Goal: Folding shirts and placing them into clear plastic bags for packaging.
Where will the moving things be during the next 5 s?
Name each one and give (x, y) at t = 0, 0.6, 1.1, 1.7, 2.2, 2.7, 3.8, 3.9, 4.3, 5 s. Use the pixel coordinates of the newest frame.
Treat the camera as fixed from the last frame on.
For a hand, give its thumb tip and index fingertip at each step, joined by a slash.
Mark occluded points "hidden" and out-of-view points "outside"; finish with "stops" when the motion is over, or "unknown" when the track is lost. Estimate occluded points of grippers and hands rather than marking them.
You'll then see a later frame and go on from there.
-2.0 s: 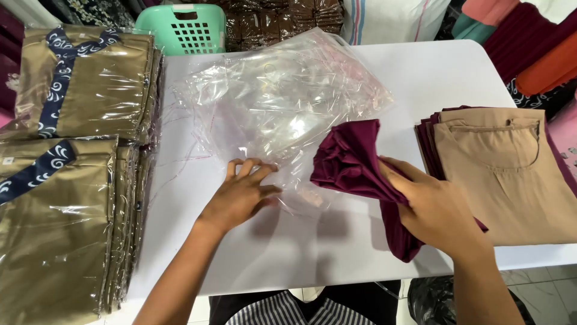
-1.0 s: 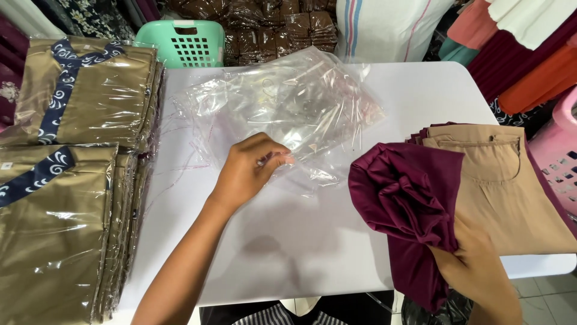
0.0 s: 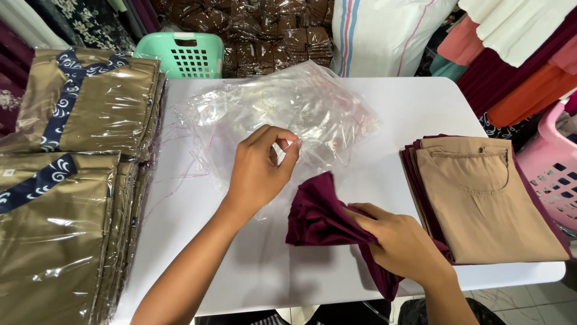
maroon shirt: (338, 226) (331, 211) (334, 231) (329, 220) (333, 219) (329, 218) (314, 186) (316, 186) (320, 170) (320, 174)
clear plastic bag: (288, 144) (286, 141) (286, 135) (290, 145) (307, 150) (314, 159) (323, 179) (324, 178) (332, 176) (329, 185)
left hand: (294, 144)/(296, 144) (314, 162)/(311, 163) (304, 145)/(307, 131) (325, 164)/(326, 163) (297, 184)/(313, 173) (303, 201)/(321, 181) (299, 213)/(299, 198) (298, 214)/(303, 197) (300, 230)/(298, 202) (273, 248)/(282, 226)
right hand: (374, 239)/(339, 213) (367, 235)/(340, 205) (381, 256)/(345, 227) (356, 238)/(329, 212) (338, 218)/(331, 203) (330, 218)/(332, 213) (308, 209)/(312, 197) (314, 202)/(328, 172) (331, 189)/(344, 155) (331, 190)/(343, 154)

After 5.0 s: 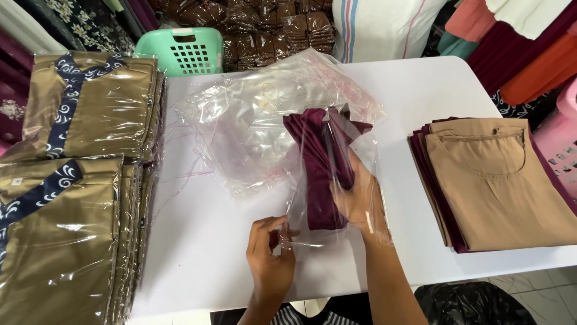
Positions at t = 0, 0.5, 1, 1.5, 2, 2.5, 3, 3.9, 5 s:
maroon shirt: (325, 165) (322, 172) (335, 174) (333, 174) (331, 176) (336, 174) (336, 175) (333, 177) (338, 174)
clear plastic bag: (334, 176) (331, 180) (334, 180) (331, 179) (333, 184) (337, 183) (335, 181) (337, 192) (340, 185)
left hand: (280, 241)/(287, 219) (291, 235)/(290, 228) (298, 239)/(296, 248) (301, 240)/(299, 251) (313, 246)/(304, 259) (320, 247)/(311, 262) (322, 241)/(308, 262) (279, 125)/(266, 132) (279, 114)/(280, 112)
right hand: (337, 181)/(348, 143) (333, 182)/(337, 158) (288, 155)/(291, 127) (277, 160)/(280, 136) (323, 148)/(350, 126) (293, 167)/(299, 135) (278, 155)/(282, 134) (336, 309)/(339, 251) (387, 128)/(395, 124)

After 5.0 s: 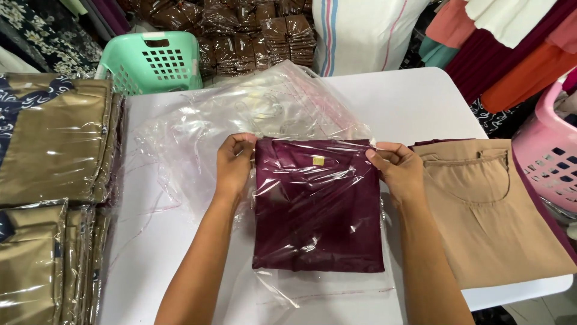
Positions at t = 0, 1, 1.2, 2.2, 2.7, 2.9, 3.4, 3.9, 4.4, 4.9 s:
maroon shirt: (317, 204) (322, 233) (323, 200) (319, 215) (319, 214) (320, 214) (320, 221) (321, 241) (316, 221) (310, 202)
clear plastic bag: (319, 217) (322, 242) (323, 216) (320, 229) (321, 229) (320, 227) (320, 234) (318, 253) (315, 239) (310, 219)
left hand: (250, 141)/(252, 138) (261, 233)/(266, 231) (263, 215)/(260, 211) (282, 163)/(268, 152) (266, 137)/(267, 138) (267, 135)/(267, 134) (270, 219)/(269, 211) (260, 245)/(259, 239) (260, 236)/(256, 234) (252, 211)/(255, 210)
right hand: (367, 153)/(376, 147) (387, 246)/(377, 240) (385, 233)/(380, 222) (372, 169)/(371, 166) (375, 151)/(375, 151) (385, 150)/(382, 148) (370, 238)/(375, 229) (378, 267)/(378, 246) (374, 241)/(377, 228) (369, 223)/(371, 214)

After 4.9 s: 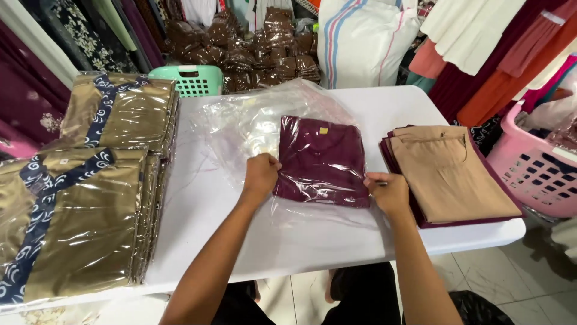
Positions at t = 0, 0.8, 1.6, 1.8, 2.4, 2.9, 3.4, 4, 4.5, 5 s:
maroon shirt: (321, 162) (326, 178) (324, 176) (323, 175) (330, 164) (342, 143) (326, 148) (318, 179) (312, 190) (321, 181)
clear plastic bag: (321, 176) (326, 191) (325, 189) (323, 187) (332, 174) (344, 130) (328, 135) (317, 169) (311, 182) (315, 175)
left hand: (278, 166)/(279, 167) (320, 159)/(305, 138) (281, 160)/(285, 152) (266, 189)/(280, 183) (286, 168)/(301, 163) (287, 100)/(290, 92) (276, 111)/(280, 105) (268, 139)/(272, 135) (276, 151)/(254, 143) (269, 173)/(258, 171)
right hand: (366, 182)/(367, 175) (337, 165)/(340, 150) (368, 184)/(370, 168) (378, 197)/(362, 179) (386, 183)/(369, 173) (412, 120)/(405, 116) (387, 124)/(379, 119) (358, 137)/(356, 137) (357, 195)/(366, 192) (366, 160)/(364, 147)

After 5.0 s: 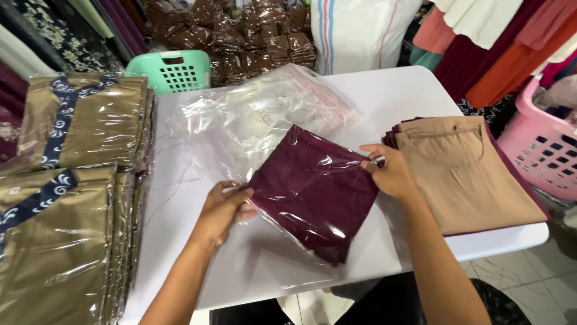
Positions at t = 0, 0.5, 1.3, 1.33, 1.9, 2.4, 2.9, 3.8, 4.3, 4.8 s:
maroon shirt: (314, 191) (315, 183) (323, 179) (323, 178) (331, 172) (324, 183) (327, 182) (327, 178) (298, 190) (305, 185)
clear plastic bag: (307, 185) (306, 187) (313, 190) (314, 189) (328, 180) (320, 190) (320, 192) (323, 187) (298, 201) (310, 192)
left hand: (252, 189)/(241, 184) (308, 250)/(303, 251) (281, 197)/(286, 189) (285, 196)/(292, 184) (340, 159)/(339, 128) (323, 180)/(322, 153) (280, 212)/(271, 213) (285, 186)/(270, 185) (263, 153)/(258, 140) (275, 142)/(274, 125)
right hand: (364, 164)/(362, 148) (334, 126)/(319, 124) (302, 196)/(304, 199) (302, 195)/(304, 198) (296, 191)/(294, 187) (349, 164)/(349, 148) (354, 145)/(368, 142) (355, 143)/(363, 139) (357, 193)/(377, 171) (369, 209)/(383, 186)

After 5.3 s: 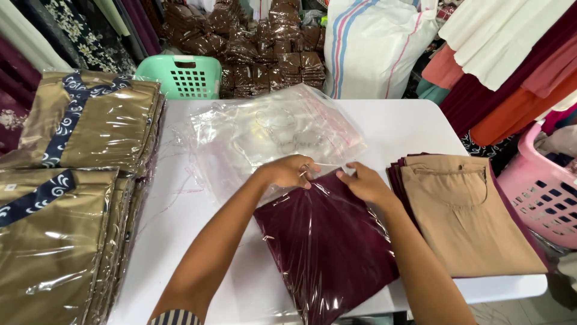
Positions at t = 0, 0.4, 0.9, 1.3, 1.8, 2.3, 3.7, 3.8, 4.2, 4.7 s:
maroon shirt: (326, 242) (331, 250) (324, 253) (323, 253) (326, 252) (329, 251) (326, 253) stops
left hand: (309, 188)/(316, 171) (310, 194)/(320, 175) (332, 184)/(330, 172) (336, 174)/(337, 169) (356, 168)/(357, 166) (363, 167)/(358, 170) (317, 158)/(315, 160) (314, 154)/(311, 155) (302, 158)/(305, 156) (250, 159)/(245, 158)
right hand: (337, 174)/(347, 167) (342, 194)/(349, 191) (345, 175)/(347, 174) (362, 176)/(358, 175) (361, 171)/(362, 166) stops

